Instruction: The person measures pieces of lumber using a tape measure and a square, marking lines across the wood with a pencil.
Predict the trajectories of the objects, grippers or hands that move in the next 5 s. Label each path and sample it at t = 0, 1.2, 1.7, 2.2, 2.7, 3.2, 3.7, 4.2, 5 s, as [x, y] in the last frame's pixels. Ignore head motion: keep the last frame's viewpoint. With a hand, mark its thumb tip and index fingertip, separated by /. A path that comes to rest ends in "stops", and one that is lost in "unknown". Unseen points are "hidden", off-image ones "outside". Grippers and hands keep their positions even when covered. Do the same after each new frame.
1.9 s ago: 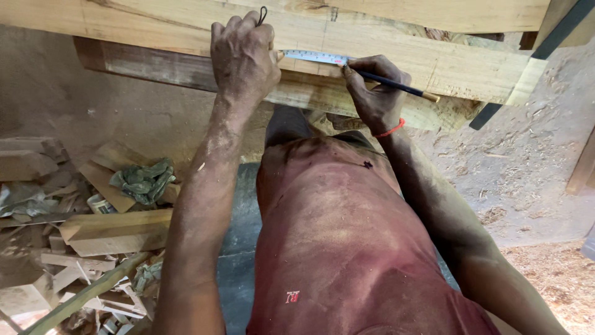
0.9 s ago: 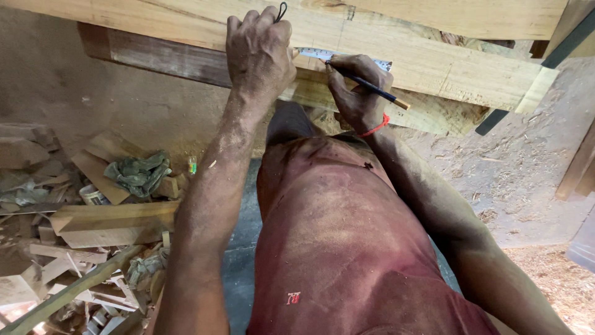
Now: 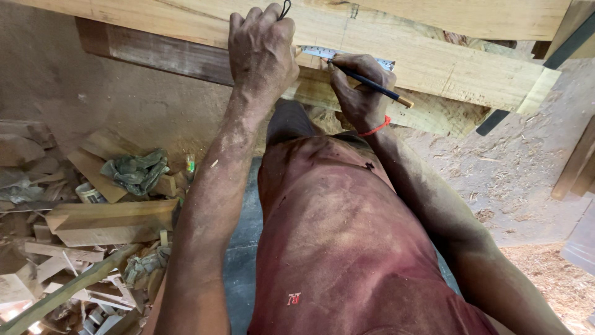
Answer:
white and blue tape measure: [302, 50] [301, 50] [300, 50] [303, 50] [303, 40] [297, 38] [295, 34] [297, 45] [341, 45]
dark blue pencil: [370, 84] [369, 83] [368, 83] [370, 83] [382, 76] [407, 92] [385, 79] [401, 89] [388, 94]
left hand: [293, 45]/[285, 35] [292, 43]/[285, 32] [296, 46]/[286, 34] [293, 43]/[286, 35] [290, 31]/[287, 25] [292, 41]/[283, 33] [296, 39]/[284, 32] [302, 48]/[292, 43] [378, 38]/[372, 37]
right hand: [334, 66]/[335, 60] [334, 64]/[335, 60] [332, 66]/[335, 61] [336, 66]/[336, 60] [344, 61]/[345, 54] [387, 72]/[401, 49] [373, 55]/[375, 45] [376, 70]/[381, 59] [368, 67]/[373, 58]

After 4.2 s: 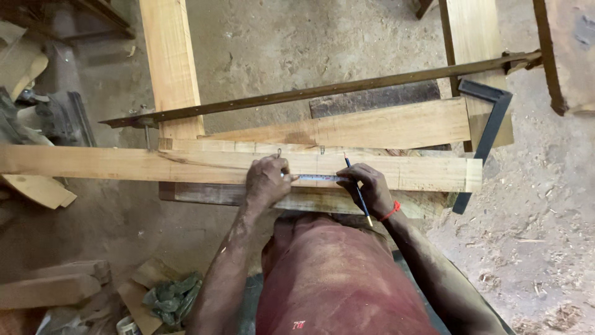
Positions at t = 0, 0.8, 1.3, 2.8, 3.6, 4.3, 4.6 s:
white and blue tape measure: [294, 177] [323, 173] [326, 170] hidden hidden [400, 149] hidden
dark blue pencil: [359, 191] [352, 195] [343, 193] [406, 170] [401, 184] [460, 231] [430, 233]
black metal try square: [491, 128] [491, 128] [491, 128] [491, 128] [491, 128] [465, 159] [494, 194]
long pale wooden plank: [231, 168] [231, 168] [231, 168] [253, 172] [259, 171] [252, 165] [263, 158]
left hand: [292, 176]/[285, 174] [334, 164]/[332, 164] [336, 157]/[337, 158] [273, 204]/[273, 155] [273, 201]/[275, 152] [277, 194]/[270, 151] [290, 183]/[282, 144]
right hand: [339, 181]/[340, 175] [334, 181]/[336, 175] [324, 180]/[331, 168] [400, 149]/[408, 144] [396, 164]/[402, 163] [447, 209]/[447, 209] [482, 207]/[495, 210]

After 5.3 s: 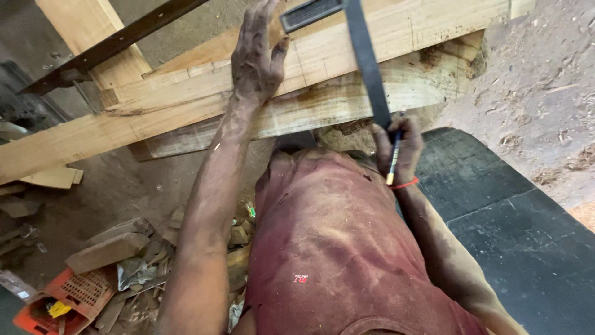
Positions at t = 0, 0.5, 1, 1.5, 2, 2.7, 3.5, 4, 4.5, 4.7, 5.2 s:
dark blue pencil: [395, 154] [365, 161] [364, 157] [365, 158] [371, 153] [338, 111] [340, 109] [333, 93] [333, 89] [329, 81] [373, 125]
black metal try square: [361, 47] [332, 61] [328, 60] [328, 59] [331, 60] [333, 53] [333, 54] [332, 48] [331, 49] [328, 42] [336, 62]
left hand: [289, 38]/[274, 1] [288, 29]/[269, 3] [286, 23]/[268, 2] [285, 21]/outside [287, 23]/[272, 0] [289, 22]/[276, 1] [290, 24]/[276, 1] stops
right hand: [376, 125]/[394, 130] [347, 143]/[355, 146] [344, 143]/[353, 146] [344, 143]/[355, 147] [352, 134]/[353, 118] [326, 92]/[327, 82] [324, 86]/[328, 79] [322, 75]/[326, 72] [321, 75]/[325, 74] [320, 67]/[328, 75] [354, 102]/[353, 96]

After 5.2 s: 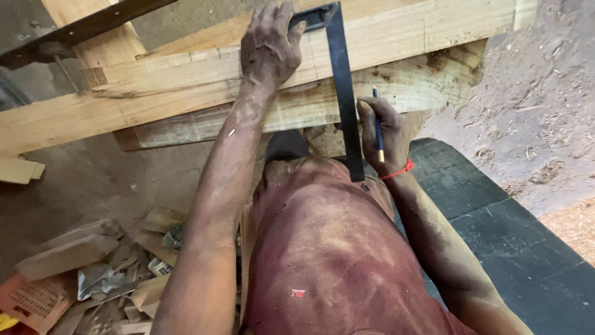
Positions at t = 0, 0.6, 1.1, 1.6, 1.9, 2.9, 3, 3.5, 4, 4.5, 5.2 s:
dark blue pencil: [378, 126] [345, 139] [329, 134] [333, 134] [333, 133] [318, 119] [320, 123] [319, 117] [315, 117] [337, 140] [322, 141]
black metal try square: [340, 63] [322, 64] [312, 68] [313, 68] [313, 67] [312, 64] [312, 65] [313, 64] [313, 63] [315, 54] [307, 63]
left hand: [300, 26]/[289, 5] [281, 31]/[268, 10] [274, 31]/[261, 13] [272, 32]/[262, 10] [274, 34]/[264, 14] [275, 38]/[263, 26] [275, 38]/[261, 22] [275, 37]/[262, 24] [276, 35]/[264, 24] [275, 33]/[263, 25] [269, 39]/[255, 16]
right hand: [361, 103]/[359, 97] [332, 136]/[341, 117] [326, 138]/[330, 120] [329, 138]/[334, 120] [310, 132]/[325, 119] [306, 100]/[306, 90] [309, 101]/[308, 90] [306, 100]/[306, 86] [304, 95]/[306, 95] [315, 122]/[314, 109] [307, 133]/[324, 119]

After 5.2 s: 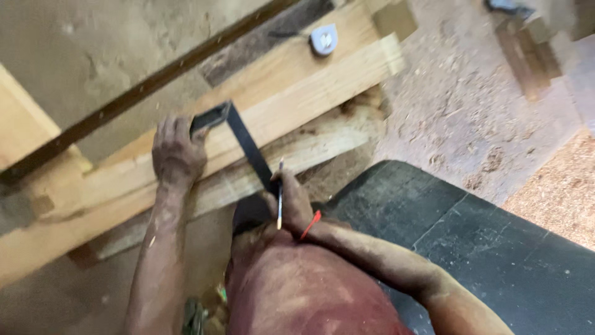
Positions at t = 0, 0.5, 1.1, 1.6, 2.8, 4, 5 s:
dark blue pencil: [280, 195] [287, 180] [372, 141] [448, 106] [377, 109] [393, 53] [391, 47]
black metal try square: [244, 138] [250, 127] [346, 71] [434, 61] [347, 46] [358, 30] [357, 32]
left hand: [206, 130]/[188, 117] [199, 130]/[185, 106] [200, 116]/[189, 117] [236, 122]/[213, 102] [321, 34]/[316, 14] [334, 37]/[326, 15] [329, 40]/[323, 20]
right hand: [264, 193]/[274, 177] [274, 177]/[282, 165] [357, 132]/[371, 123] [423, 97]/[445, 92] [362, 106]/[372, 96] [383, 45]/[376, 40] [378, 43]/[373, 33]

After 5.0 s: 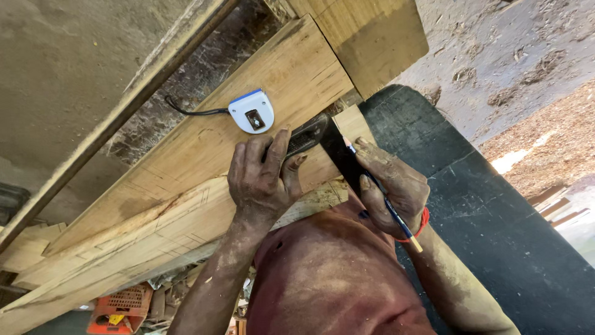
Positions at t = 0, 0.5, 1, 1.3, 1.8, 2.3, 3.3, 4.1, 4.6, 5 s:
dark blue pencil: [382, 195] [377, 194] [385, 194] [386, 194] [387, 196] [386, 198] [383, 196] [390, 199] [416, 213] [378, 217]
black metal try square: [337, 149] [336, 149] [337, 156] [336, 157] [337, 156] [335, 158] [333, 158] [331, 157] [333, 161] [327, 160]
left hand: [296, 153]/[285, 129] [296, 154]/[285, 129] [297, 158]/[285, 133] [296, 159]/[285, 134] [293, 161]/[285, 135] [296, 159]/[284, 134] [295, 158]/[282, 134] [291, 159]/[278, 134] [293, 160]/[276, 135] [292, 161]/[269, 150]
right hand: [366, 174]/[361, 155] [362, 173]/[358, 154] [361, 175]/[357, 154] [360, 174]/[357, 154] [360, 174]/[358, 157] [360, 175]/[354, 157] [356, 175]/[353, 157] [361, 181]/[356, 160] [392, 198]/[386, 183] [349, 216]/[354, 212]

